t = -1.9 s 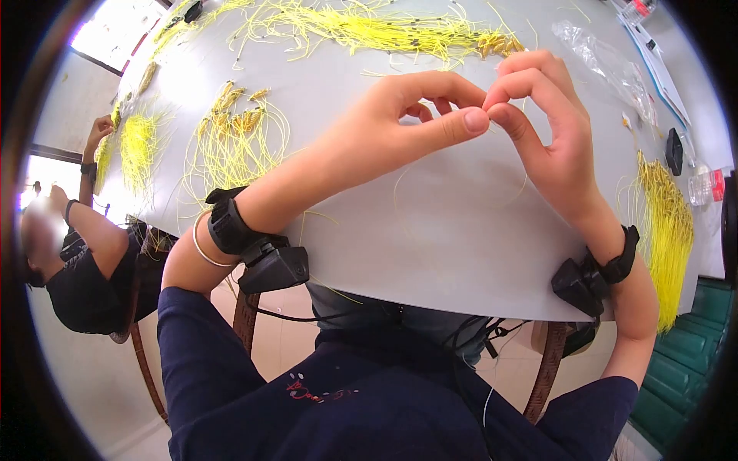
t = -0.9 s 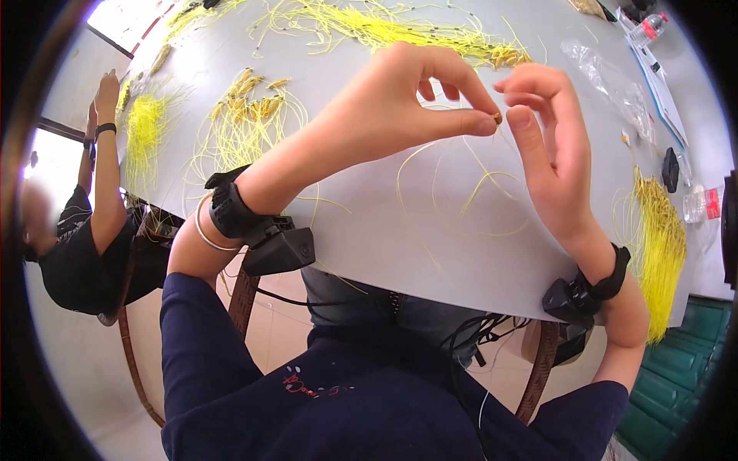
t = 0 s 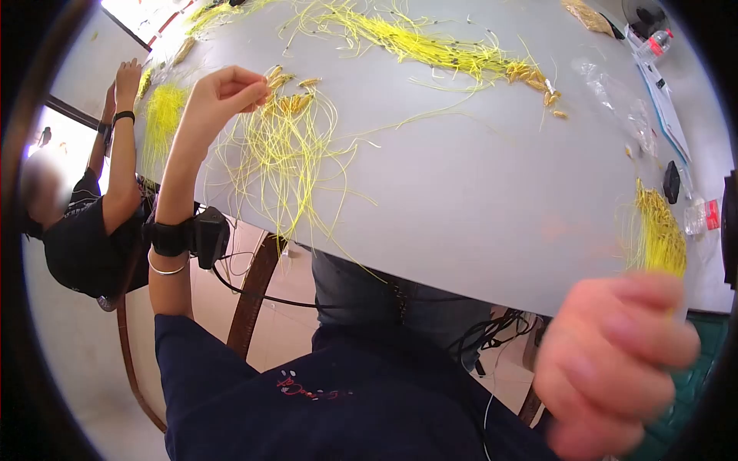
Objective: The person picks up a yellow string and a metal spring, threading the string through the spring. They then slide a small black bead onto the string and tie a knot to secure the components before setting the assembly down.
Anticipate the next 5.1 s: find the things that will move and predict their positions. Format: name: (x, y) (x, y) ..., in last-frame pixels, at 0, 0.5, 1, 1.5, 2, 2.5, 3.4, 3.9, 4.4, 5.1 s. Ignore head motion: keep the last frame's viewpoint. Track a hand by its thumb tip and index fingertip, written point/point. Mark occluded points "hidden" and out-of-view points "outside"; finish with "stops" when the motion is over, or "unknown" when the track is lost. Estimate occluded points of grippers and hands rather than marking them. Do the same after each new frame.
yellow string with black bead: hidden hidden hidden hidden hidden (482, 52) (476, 180) (492, 176) (495, 121) (491, 118)
brass metal spring: hidden hidden hidden hidden hidden hidden (565, 117) (564, 135) (484, 85) (489, 102)
left hand: (261, 86)/(264, 83) (338, 100)/(344, 99) (410, 130)/(414, 132) (425, 57)/(434, 63) (446, 58)/(447, 50) (475, 49)/(469, 40) (562, 109)/(563, 100) (550, 127)/(546, 120) (481, 95)/(485, 92) (478, 105)/(487, 101)
right hand: (500, 374)/(508, 390) (630, 416)/(640, 407) (621, 345)/(626, 313) (576, 105)/(551, 93) (523, 98)/(505, 102) (527, 89)/(516, 72) (480, 185)/(470, 192) (500, 169)/(482, 163) (512, 118)/(513, 130) (499, 125)/(498, 134)

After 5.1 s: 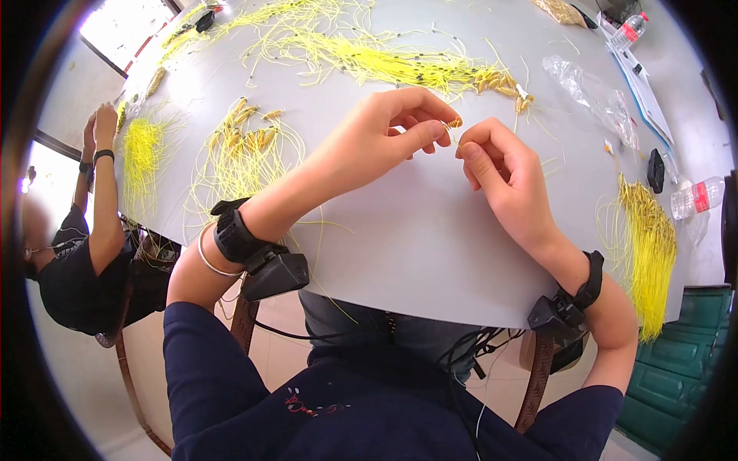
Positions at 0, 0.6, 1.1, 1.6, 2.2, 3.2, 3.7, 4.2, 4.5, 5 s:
brass metal spring: (454, 123) (456, 127) (454, 126) (457, 128) (445, 157) (464, 161) (463, 166) (465, 163) (466, 163) (432, 103)
left hand: (442, 129)/(453, 121) (442, 131)/(453, 125) (445, 132)/(453, 123) (448, 135)/(454, 127) (452, 147)/(448, 132) (454, 143)/(442, 145) (457, 146)/(444, 151) (451, 150)/(441, 150) (453, 158)/(442, 157) (408, 70)/(440, 60)

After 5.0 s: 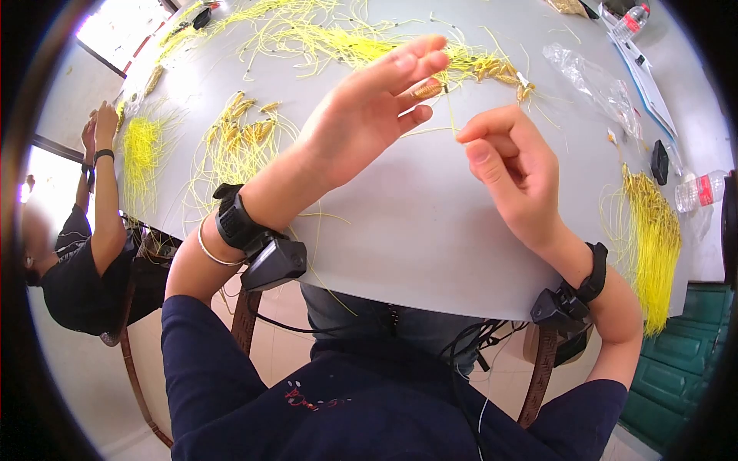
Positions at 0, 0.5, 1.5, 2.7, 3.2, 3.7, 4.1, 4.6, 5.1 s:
yellow string with black bead: (452, 128) (487, 139) (493, 125) (452, 149) (428, 113) (429, 116) (484, 101) (483, 118) (400, 168)
brass metal spring: (427, 90) (452, 155) (445, 170) (441, 148) (431, 152) (433, 151) (436, 144) (435, 162) (429, 159)
left hand: (400, 56)/(435, 46) (461, 144)/(476, 97) (468, 153)/(474, 141) (454, 118)/(454, 116) (454, 122)/(452, 126) (450, 122)/(454, 124) (454, 115)/(464, 112) (465, 142)/(468, 138) (457, 133)/(452, 142)
right hand: (469, 146)/(470, 142) (517, 126)/(510, 128) (515, 104)/(508, 106) (473, 122)/(470, 131) (465, 128)/(463, 130) (465, 131)/(463, 129) (561, 85)/(537, 85) (541, 81)/(523, 87) (519, 92)/(490, 92)

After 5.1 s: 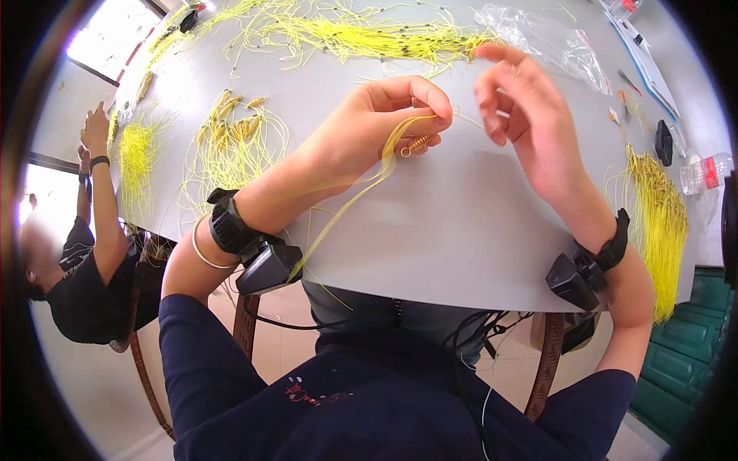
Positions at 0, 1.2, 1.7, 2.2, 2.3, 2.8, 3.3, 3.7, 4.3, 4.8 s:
yellow string with black bead: (386, 156) (466, 133) (458, 98) (495, 178) (497, 174) (515, 106) (455, 105) (476, 113) (491, 104) (452, 162)
brass metal spring: (416, 144) (420, 148) (419, 133) (433, 238) (418, 242) (430, 169) (439, 107) (448, 112) (459, 121) (407, 233)
left hand: (445, 115)/(440, 124) (460, 131)/(444, 104) (444, 111)/(429, 101) (451, 267)/(479, 232) (460, 240)/(464, 235) (457, 134)/(440, 164) (441, 117)/(443, 98) (441, 114)/(439, 108) (442, 132)/(434, 125) (402, 239)/(435, 219)
right hand: (511, 68)/(479, 69) (563, 116)/(539, 150) (495, 70)/(481, 85) (549, 45)/(537, 54) (551, 48)/(534, 59) (600, 14)/(580, 18) (462, 113)/(462, 106) (462, 115)/(464, 111) (467, 117)/(466, 117) (462, 149)/(457, 150)

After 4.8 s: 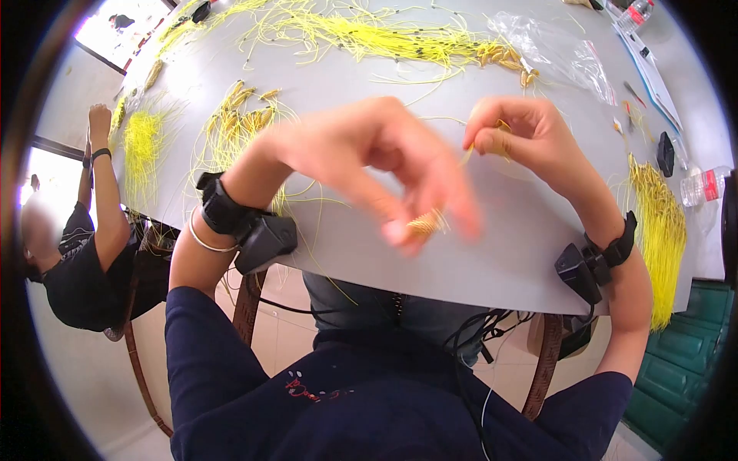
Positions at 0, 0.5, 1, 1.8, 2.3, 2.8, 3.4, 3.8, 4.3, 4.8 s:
plain yellow string: (438, 119) (438, 119) (404, 124) (438, 104) hidden hidden hidden hidden hidden hidden
yellow string with black bead: hidden (406, 105) (406, 105) (406, 105) (406, 105) (406, 105) (457, 105) (462, 100) (469, 82) (470, 90)
left hand: (420, 229)/(451, 212) outside/(396, 3) outside outside (342, 5)/(366, 3) (351, 10)/(380, 13) (382, 23)/(402, 30) (399, 38)/(420, 51) (441, 85)/(455, 86) (446, 98)/(445, 92)
right hand: (475, 148)/(470, 149) (465, 137)/(462, 121) (476, 134)/(471, 125) (535, 139)/(526, 121) (563, 147)/(555, 131) (527, 114)/(515, 79) (505, 84)/(494, 77) (500, 89)/(501, 84) (487, 95)/(472, 87) (476, 99)/(477, 99)

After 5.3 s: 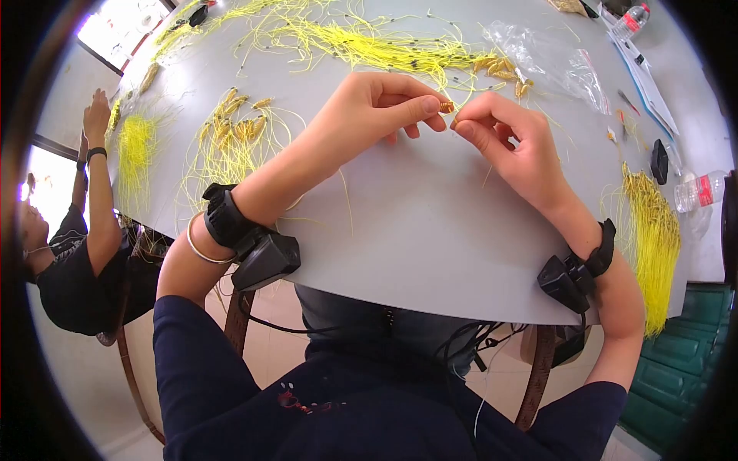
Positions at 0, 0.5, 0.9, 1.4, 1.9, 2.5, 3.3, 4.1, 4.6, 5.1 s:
yellow string with black bead: (459, 106) (459, 108) (459, 107) (460, 107) (453, 118) (456, 119) (453, 117) (454, 121) (446, 127) (461, 126)
brass metal spring: (446, 107) (446, 107) (452, 113) (452, 115) (447, 133) (460, 145) (454, 145) (456, 142) (443, 138) (436, 143)
left hand: (437, 104)/(442, 109) (438, 104)/(443, 112) (447, 113)/(445, 122) (446, 118)/(446, 121) (439, 135)/(436, 124) (444, 121)/(439, 113) (445, 126)/(437, 120) (444, 121)/(436, 121) (418, 79)/(432, 90) (452, 119)/(455, 80)
right hand: (459, 129)/(462, 126) (460, 123)/(463, 123) (461, 124)/(465, 122) (461, 124)/(466, 122) (451, 145)/(460, 138) (458, 126)/(459, 137) (457, 129)/(461, 137) (461, 125)/(463, 136) (461, 133)/(461, 132) (466, 129)/(472, 128)

